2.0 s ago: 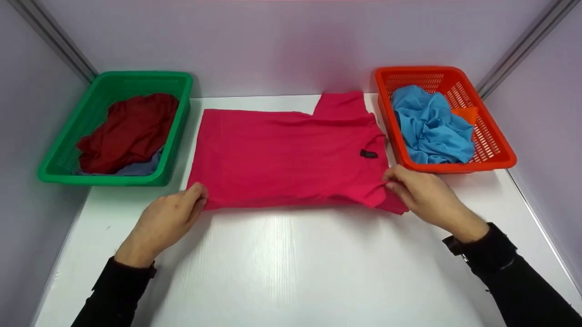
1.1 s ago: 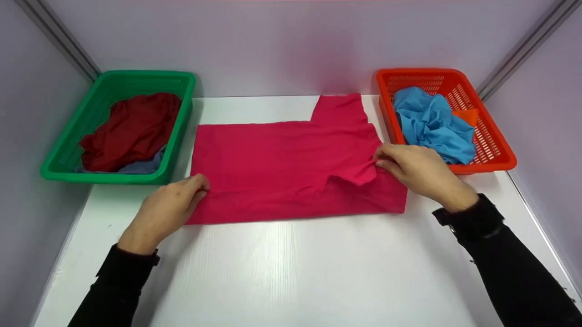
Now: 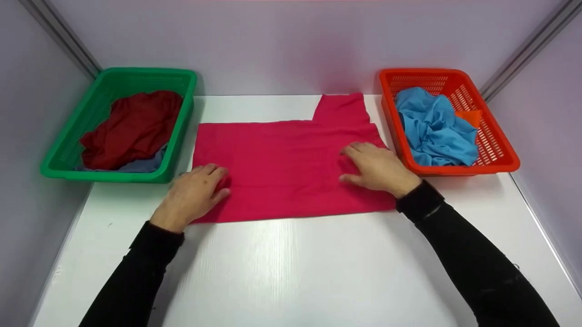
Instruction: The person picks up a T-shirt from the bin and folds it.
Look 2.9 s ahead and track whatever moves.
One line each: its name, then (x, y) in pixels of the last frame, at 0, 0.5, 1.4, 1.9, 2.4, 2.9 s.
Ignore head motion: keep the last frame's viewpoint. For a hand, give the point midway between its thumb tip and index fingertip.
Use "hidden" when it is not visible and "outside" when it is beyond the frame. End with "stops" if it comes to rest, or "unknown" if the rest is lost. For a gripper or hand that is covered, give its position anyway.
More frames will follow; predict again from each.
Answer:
pink T-shirt: (293, 169) (292, 172) (294, 202) stops
left hand: (224, 187) (242, 192) (238, 219) (237, 179) (233, 156) (232, 154)
right hand: (341, 169) (330, 181) (333, 203) (329, 145) (340, 122) (345, 119)

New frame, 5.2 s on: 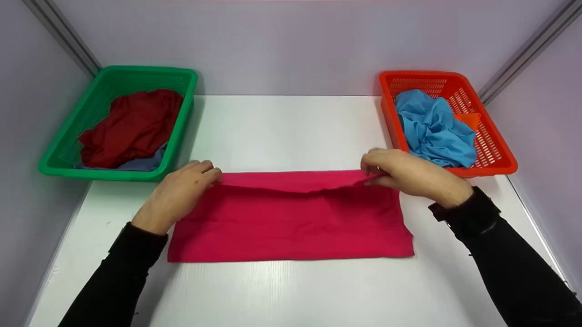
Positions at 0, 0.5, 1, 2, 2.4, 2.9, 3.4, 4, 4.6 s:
pink T-shirt: (293, 216) (292, 218) (293, 218) (291, 209) (290, 205) (292, 203) (295, 203) (311, 198) (310, 196)
left hand: (213, 188) (211, 200) (212, 213) (242, 209) (250, 213) (262, 219) (274, 224) (296, 212) (297, 209)
right hand: (365, 182) (373, 223) (370, 246) (345, 196) (329, 174) (319, 163) (309, 175) (304, 166) (309, 184)

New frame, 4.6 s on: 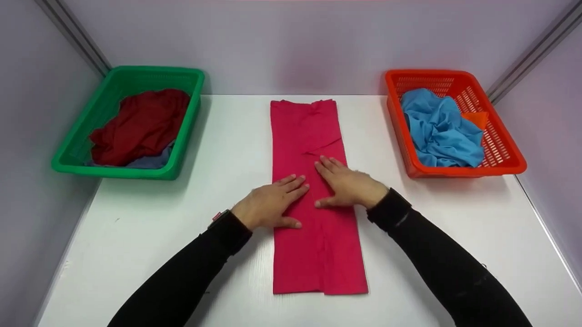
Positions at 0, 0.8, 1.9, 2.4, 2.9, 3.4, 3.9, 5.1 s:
pink T-shirt: (315, 194) (314, 181) (313, 181) (312, 168) (313, 152) (313, 171) (312, 170) (310, 167)
left hand: (302, 208) (301, 191) (284, 227) (296, 219) (287, 189) (287, 170) (279, 153) (286, 211)
right hand: (314, 183) (316, 174) (341, 222) (336, 213) (352, 184) (347, 166) (336, 155) (321, 211)

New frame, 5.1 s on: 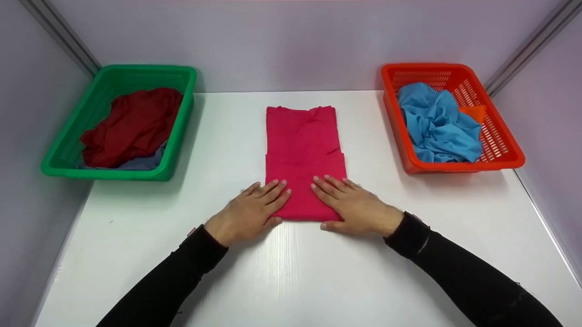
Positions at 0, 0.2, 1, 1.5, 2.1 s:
pink T-shirt: (306, 165) (305, 165) (304, 146) (305, 171) (306, 163)
left hand: (283, 210) (283, 207) (276, 170) (273, 151) (270, 129)
right hand: (318, 210) (317, 209) (337, 170) (341, 157) (332, 131)

